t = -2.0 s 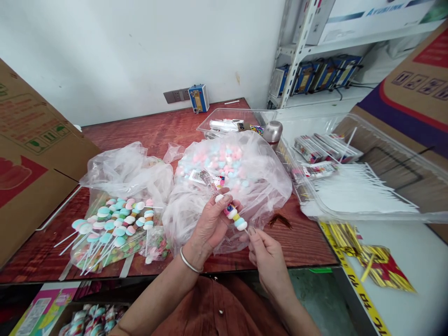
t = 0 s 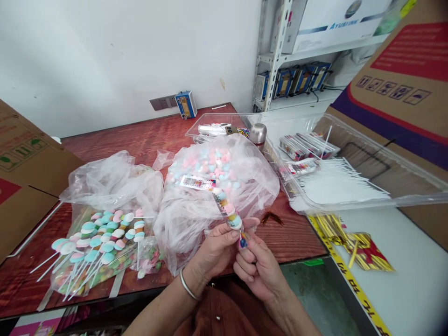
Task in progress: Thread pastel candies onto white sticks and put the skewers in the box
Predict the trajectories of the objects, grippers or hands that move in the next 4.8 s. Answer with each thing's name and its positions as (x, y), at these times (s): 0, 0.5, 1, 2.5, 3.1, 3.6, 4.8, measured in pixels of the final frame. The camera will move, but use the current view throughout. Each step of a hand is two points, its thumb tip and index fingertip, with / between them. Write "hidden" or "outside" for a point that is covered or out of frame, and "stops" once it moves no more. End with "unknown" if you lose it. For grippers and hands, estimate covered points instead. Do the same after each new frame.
pastel candy skewer: (228, 208) (220, 225) (214, 230) (244, 212) (246, 213) (244, 228) outside
printed clear candy wrapper: (227, 207) (219, 222) (216, 228) (245, 210) (247, 210) (244, 225) outside
gold twist tie: hidden hidden hidden (239, 229) (238, 230) (246, 244) hidden
left hand: (242, 230)/(250, 227) (228, 247)/(231, 251) (209, 243)/(210, 253) (239, 229)/(241, 228) (240, 231)/(248, 235) (231, 238)/(248, 240) outside
right hand: (246, 232)/(243, 239) (234, 260)/(231, 275) (265, 250)/(263, 257) (245, 231)/(242, 234) (244, 233)/(241, 238) (246, 243)/(251, 254) unknown

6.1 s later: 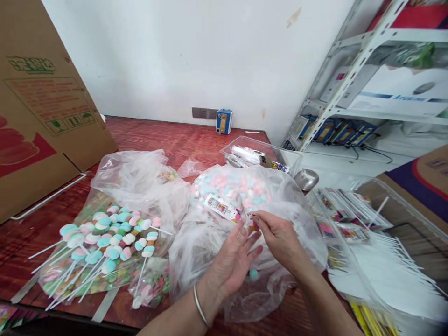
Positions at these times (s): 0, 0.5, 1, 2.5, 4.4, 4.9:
printed clear candy wrapper: (242, 217) (247, 232) (241, 261) (49, 297) (183, 250) (193, 255)
left hand: (245, 229)/(249, 221) (253, 232)/(250, 230) (238, 240)/(234, 246) (12, 295)/(20, 292) (191, 246)/(188, 243) (199, 245)/(197, 243)
right hand: (255, 217)/(248, 223) (264, 240)/(261, 241) (271, 266)/(264, 285) (140, 264)/(145, 271) unknown

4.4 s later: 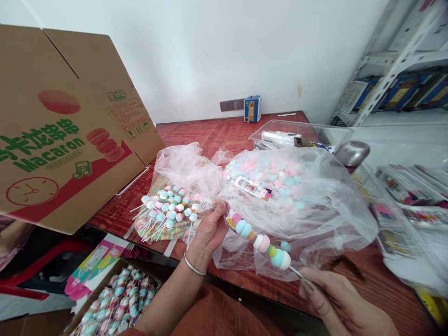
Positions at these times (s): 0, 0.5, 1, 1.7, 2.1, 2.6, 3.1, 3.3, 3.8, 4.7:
pastel candy skewer: hidden (261, 254) (262, 249) (258, 241) (261, 237) (262, 232) (259, 231) (264, 228) (261, 215) (283, 226)
printed clear candy wrapper: (218, 211) (226, 213) (239, 216) (246, 216) (248, 217) (254, 215) (252, 216) (258, 217) (262, 215) (283, 224)
left hand: (224, 204)/(222, 206) (230, 203)/(229, 204) (240, 202)/(243, 203) (247, 202)/(255, 208) (244, 201)/(257, 207) (249, 203)/(262, 210) (244, 202)/(257, 210) (255, 208)/(269, 221) (273, 217)/(277, 216) (298, 252)/(303, 254)

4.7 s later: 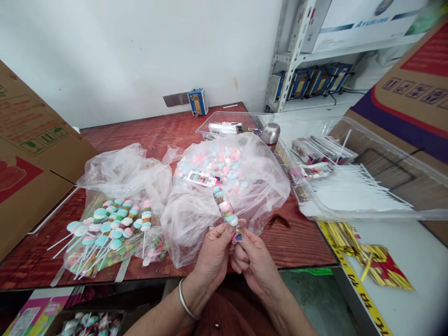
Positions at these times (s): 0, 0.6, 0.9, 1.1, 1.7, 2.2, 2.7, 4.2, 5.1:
pastel candy skewer: (225, 207) (211, 223) (217, 225) (229, 227) (259, 233) (247, 213) (254, 252) (73, 300) hidden
printed clear candy wrapper: (225, 205) (211, 223) (217, 225) (231, 227) (261, 232) (247, 211) (254, 252) (73, 300) hidden
gold twist tie: hidden hidden (259, 240) (265, 244) (246, 245) (241, 232) (238, 234) hidden hidden
left hand: (236, 225)/(243, 225) (218, 243)/(218, 242) (213, 235)/(214, 235) (211, 234)/(218, 237) (238, 246)/(245, 235) (243, 229)/(242, 234) (241, 235)/(243, 238) (84, 298)/(84, 297) unknown
right hand: (239, 230)/(235, 241) (236, 253)/(235, 264) (263, 242)/(260, 248) (268, 247)/(266, 255) (248, 249)/(248, 261) (248, 238)/(245, 232) (246, 242)/(244, 249) unknown

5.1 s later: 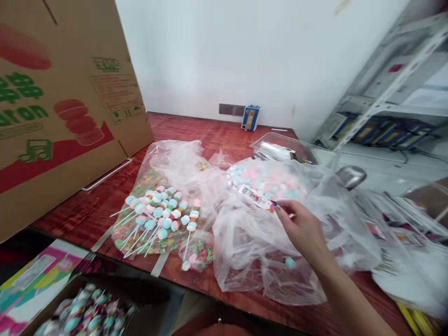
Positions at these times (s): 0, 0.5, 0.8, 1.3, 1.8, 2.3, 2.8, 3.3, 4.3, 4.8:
pastel candy skewer: (194, 215) (194, 215) (194, 215) (194, 215) (194, 215) (194, 215) (194, 215) (194, 215) (262, 239) (268, 249)
printed clear candy wrapper: (255, 197) (254, 201) (276, 216) (281, 209) (282, 222) (280, 237) (273, 237) (147, 255) (201, 220) (211, 217)
right hand: (276, 209)/(275, 208) (279, 204)/(273, 208) (303, 211)/(289, 211) (319, 207)/(307, 207) (325, 226)/(320, 222) (323, 239)/(326, 264) (321, 259)/(308, 242) (209, 248)/(203, 249) (295, 275)/(283, 264) (311, 292)/(299, 285)

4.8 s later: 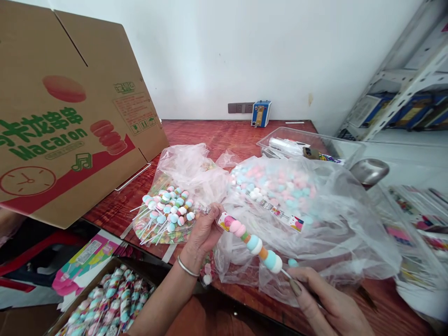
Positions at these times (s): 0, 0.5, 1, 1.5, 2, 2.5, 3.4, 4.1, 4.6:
pastel candy skewer: (254, 245) (260, 255) (233, 239) (236, 239) (246, 237) (256, 228) (268, 234) (291, 249) (325, 289)
printed clear candy wrapper: (214, 214) (226, 219) (218, 213) (223, 213) (239, 223) (257, 229) (267, 231) (289, 244) (322, 285)
left hand: (218, 206)/(217, 213) (233, 206)/(233, 207) (226, 199)/(227, 203) (226, 203)/(239, 207) (242, 211)/(249, 223) (272, 233)/(271, 225) (292, 253)/(303, 251) (309, 291)/(312, 289) (327, 317)/(320, 322)
right hand: (292, 288)/(282, 281) (298, 298)/(286, 306) (255, 284)/(250, 276) (254, 271)/(247, 285) (263, 276)/(258, 284) (272, 267)/(263, 269) (293, 269)/(284, 262) (310, 291)/(295, 310) (377, 313)/(369, 304)

